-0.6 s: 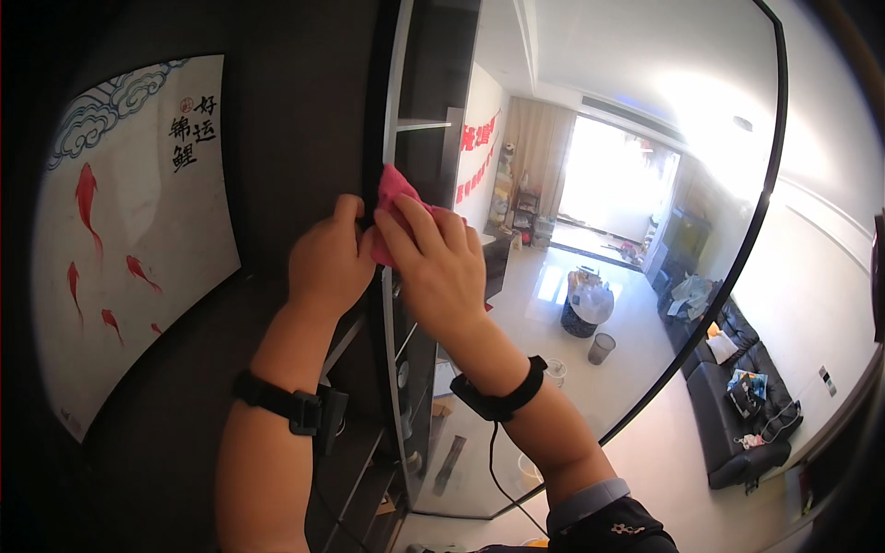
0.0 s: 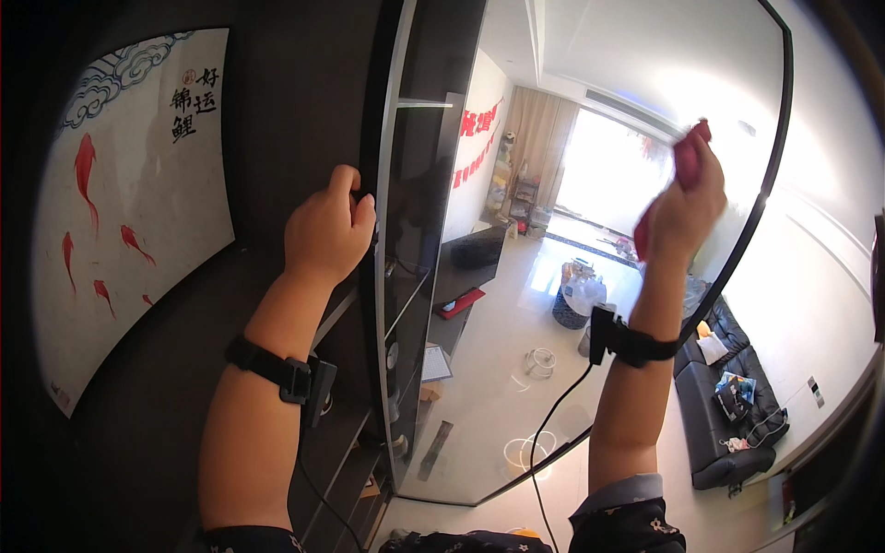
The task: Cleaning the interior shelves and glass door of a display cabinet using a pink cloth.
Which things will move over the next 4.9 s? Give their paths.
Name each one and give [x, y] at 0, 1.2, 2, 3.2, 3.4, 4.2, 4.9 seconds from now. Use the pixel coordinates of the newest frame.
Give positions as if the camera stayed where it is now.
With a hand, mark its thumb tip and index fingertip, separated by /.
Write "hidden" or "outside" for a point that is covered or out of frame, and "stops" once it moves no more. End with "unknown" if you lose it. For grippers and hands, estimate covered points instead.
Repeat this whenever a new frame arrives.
pink cloth: [682, 173] [412, 157] [461, 353] [460, 424] [450, 434] [476, 453] [493, 420]
left hand: [365, 196]/[353, 186] [365, 199]/[355, 186] [357, 188]/[354, 182] [447, 414]/[444, 394] [445, 421]/[442, 401] [467, 434]/[469, 431] [498, 411]/[495, 389]
right hand: [678, 172]/[687, 136] [457, 170]/[422, 142] [468, 363]/[448, 321] [502, 389]/[473, 378] [504, 392]/[489, 372] [485, 434]/[474, 425] [512, 418]/[496, 396]

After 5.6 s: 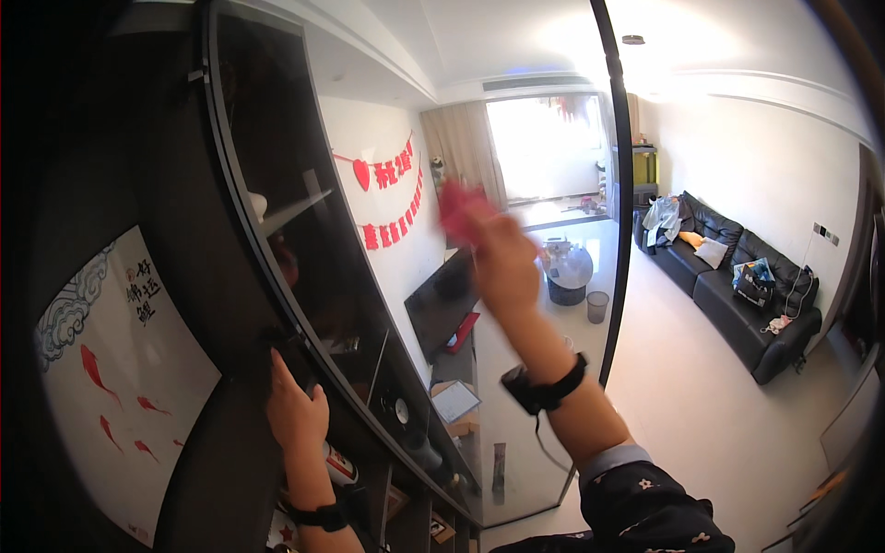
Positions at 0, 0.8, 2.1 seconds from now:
pink cloth: [463, 212] [604, 92] outside
left hand: [312, 384]/[272, 346] [333, 390]/[297, 358] [342, 391]/[311, 370]
right hand: [482, 249]/[467, 215] [621, 78]/[619, 52] outside

